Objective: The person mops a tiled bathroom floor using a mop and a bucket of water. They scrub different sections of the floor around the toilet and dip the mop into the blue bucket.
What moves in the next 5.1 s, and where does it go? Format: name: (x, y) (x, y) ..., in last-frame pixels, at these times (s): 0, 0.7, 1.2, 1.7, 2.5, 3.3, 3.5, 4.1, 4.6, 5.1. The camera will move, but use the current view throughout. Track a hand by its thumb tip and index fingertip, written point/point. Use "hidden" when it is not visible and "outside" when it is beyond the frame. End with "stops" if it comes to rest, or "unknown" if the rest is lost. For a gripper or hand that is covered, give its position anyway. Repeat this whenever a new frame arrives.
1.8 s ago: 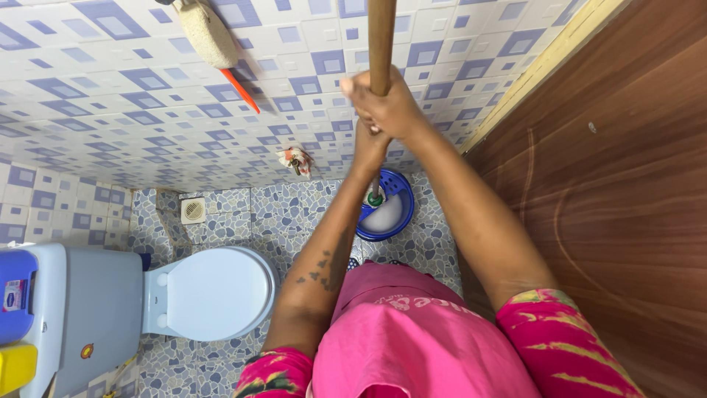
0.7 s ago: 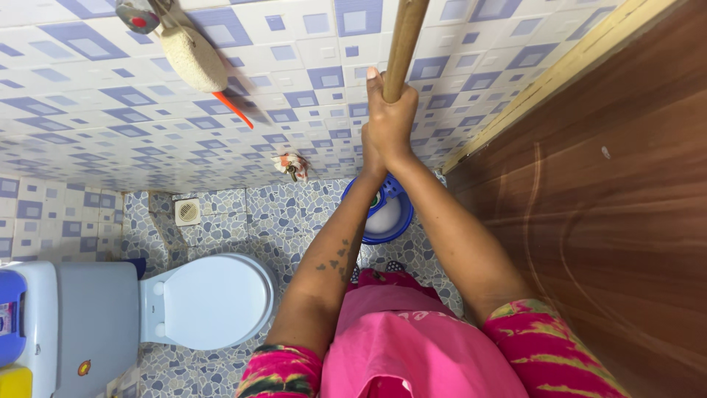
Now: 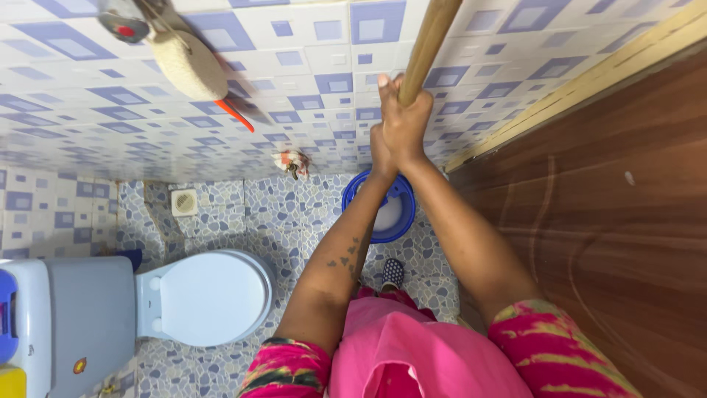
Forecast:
mop with wooden handle: (410, 92) (402, 134) (395, 133) (396, 124) (415, 112) (384, 155) (388, 152) (401, 153) (385, 161) (373, 143)
left hand: (408, 125)/(404, 127) (417, 153)/(412, 138) (417, 148)/(401, 131) (403, 146)/(398, 144) (413, 136)/(409, 139) (377, 140)/(389, 144) (389, 144)/(395, 150) (404, 174)/(397, 166) (394, 182)/(385, 163) (386, 156)/(379, 145)
right hand: (384, 77)/(393, 104) (371, 133)/(392, 167) (372, 165)/(400, 136) (369, 127)/(379, 159) (389, 102)/(407, 132) (364, 152)/(377, 178) (366, 153)/(383, 182) (379, 153)/(389, 184) (362, 172)/(371, 191) (341, 155)/(367, 179)

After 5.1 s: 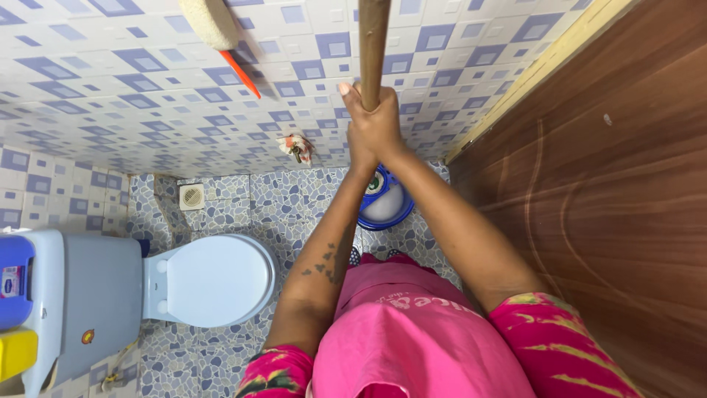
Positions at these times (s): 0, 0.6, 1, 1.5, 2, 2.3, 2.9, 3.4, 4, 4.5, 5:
mop with wooden handle: (370, 95) (383, 75) (395, 79) (403, 57) (398, 54) (399, 65) (422, 39) (396, 49) (452, 52) (433, 56) (413, 22)
left hand: (383, 117)/(377, 109) (397, 106)/(385, 84) (399, 104)/(399, 101) (408, 100)/(409, 85) (409, 84)/(407, 81) (408, 84)/(400, 79) (429, 81)/(432, 61) (404, 67)/(404, 66) (437, 98)/(425, 69) (432, 99)/(429, 88) (413, 66)/(409, 67)
right hand: (339, 89)/(363, 116) (367, 86)/(375, 102) (367, 61)/(380, 59) (378, 51)/(389, 72) (371, 45)/(383, 64) (376, 36)/(389, 70) (388, 12)/(404, 52) (368, 42)/(383, 63) (435, 27)/(428, 52) (399, 12)/(403, 52) outside/(388, 38)

